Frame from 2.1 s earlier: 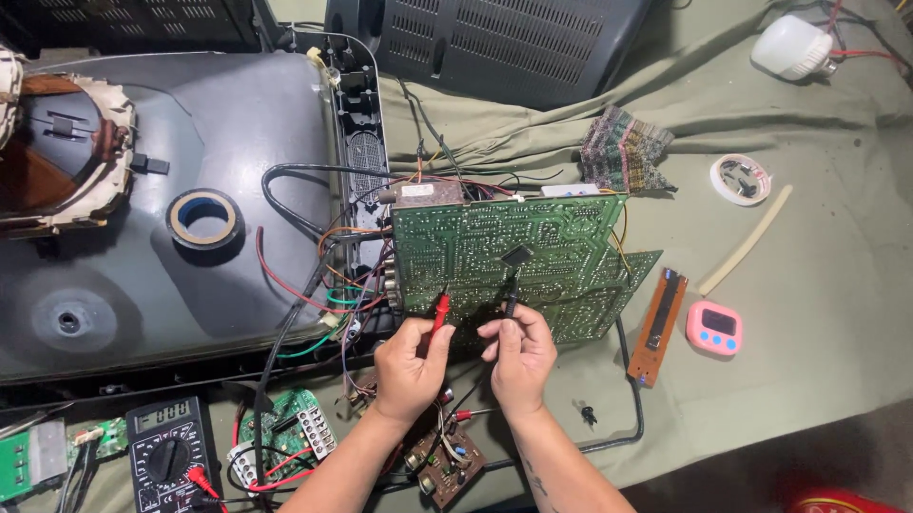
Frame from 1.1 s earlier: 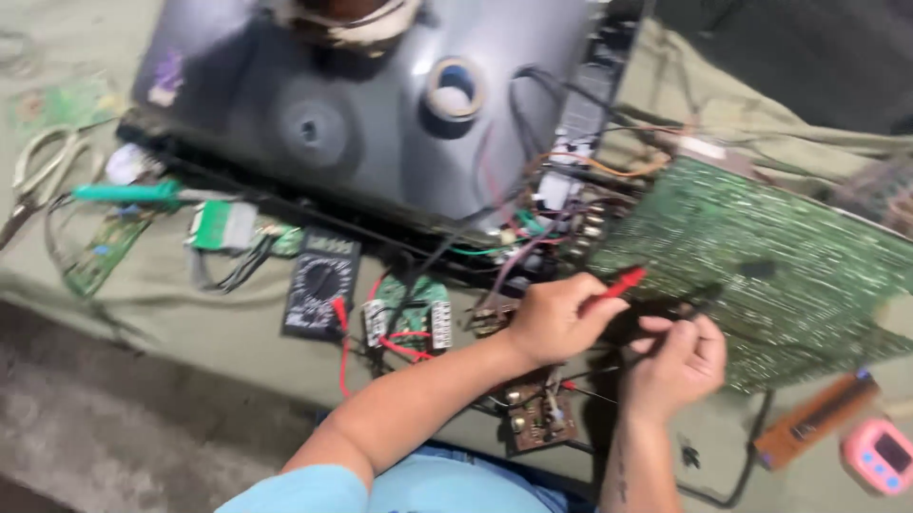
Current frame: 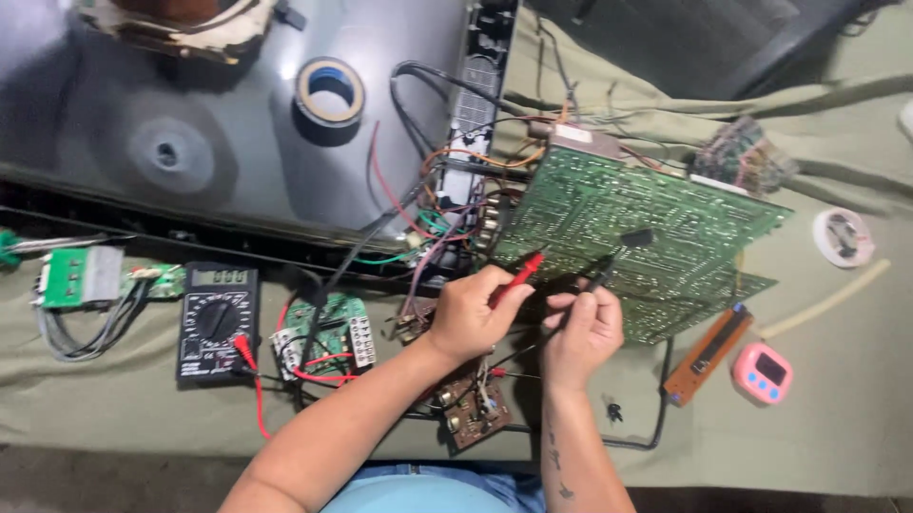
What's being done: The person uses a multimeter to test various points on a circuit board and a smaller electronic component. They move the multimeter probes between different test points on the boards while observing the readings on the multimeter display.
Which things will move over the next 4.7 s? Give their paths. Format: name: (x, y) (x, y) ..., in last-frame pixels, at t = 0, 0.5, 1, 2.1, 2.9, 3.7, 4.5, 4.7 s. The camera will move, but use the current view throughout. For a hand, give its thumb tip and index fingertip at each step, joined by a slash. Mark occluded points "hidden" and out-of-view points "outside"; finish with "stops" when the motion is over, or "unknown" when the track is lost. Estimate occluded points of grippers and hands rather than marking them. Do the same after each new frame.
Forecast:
red multimeter probe: (522, 274) (523, 275) (517, 271) (523, 280) (515, 291) stops
black multimeter probe: (592, 285) (590, 284) (586, 286) (585, 288) (565, 312) stops
right hand: (591, 293)/(583, 285) (586, 295)/(577, 286) (583, 297)/(575, 286) (584, 298)/(576, 286) (561, 317)/(556, 322) stops

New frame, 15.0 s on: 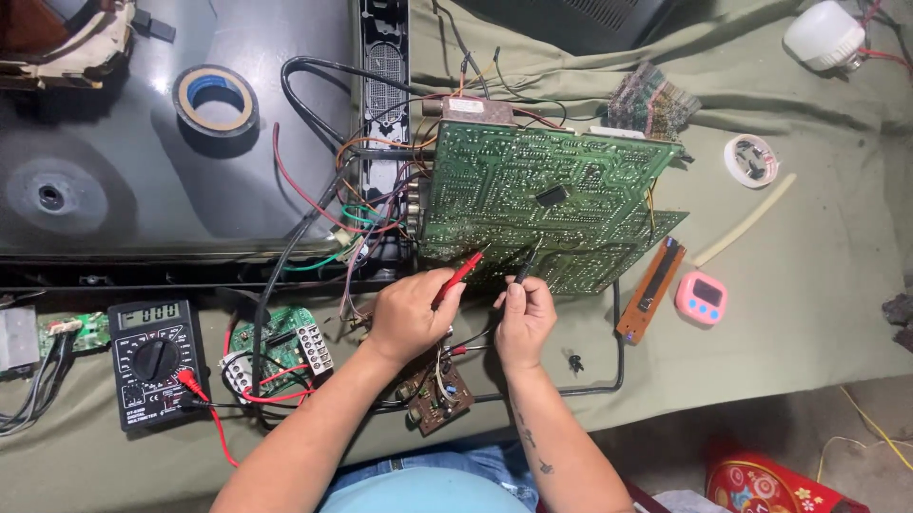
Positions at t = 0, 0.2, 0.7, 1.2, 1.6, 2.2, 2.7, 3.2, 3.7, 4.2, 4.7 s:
black multimeter probe: (522, 272) (522, 271) (529, 268) (532, 265) (536, 268) (525, 269) (507, 269) (507, 268) (500, 271) (488, 276) (483, 282)
left hand: (462, 285)/(456, 277) (461, 285)/(455, 278) (457, 284)/(451, 274) (456, 285)/(453, 276) (456, 285)/(453, 276) (456, 287)/(453, 276) (449, 295)/(446, 282) (448, 294)/(442, 288) (448, 292)/(442, 288) (449, 293)/(439, 295) (454, 300)/(448, 290)
right hand: (519, 282)/(508, 280) (516, 281)/(507, 278) (524, 275)/(521, 282) (526, 276)/(520, 276) (530, 280)/(522, 279) (519, 277)/(513, 279) (501, 280)/(499, 283) (506, 281)/(502, 289) (497, 289)/(497, 295) (484, 294)/(483, 301) (478, 295)/(475, 301)

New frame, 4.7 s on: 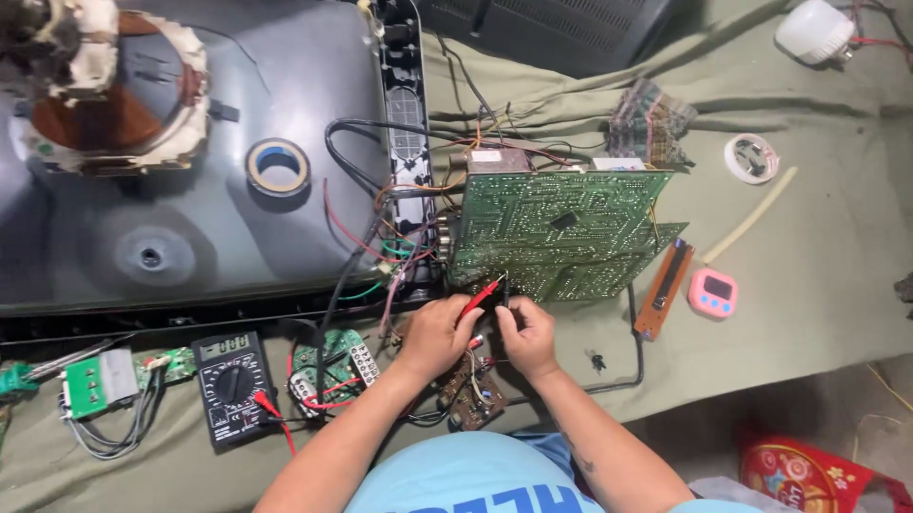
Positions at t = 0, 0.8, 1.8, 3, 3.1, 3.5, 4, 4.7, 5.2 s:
red multimeter probe: (481, 296) (475, 291) (458, 292) (455, 309) stops
black multimeter probe: (505, 294) (502, 299) (498, 303) (486, 309) stops
left hand: (480, 313)/(474, 304) (472, 306)/(465, 308) (454, 305)/(447, 316) (450, 324)/(452, 312) stops
right hand: (501, 306)/(499, 311) (500, 311)/(497, 315) (497, 313)/(500, 326) (483, 322)/(495, 331) (480, 322)/(494, 331) (484, 320)/(488, 325) stops

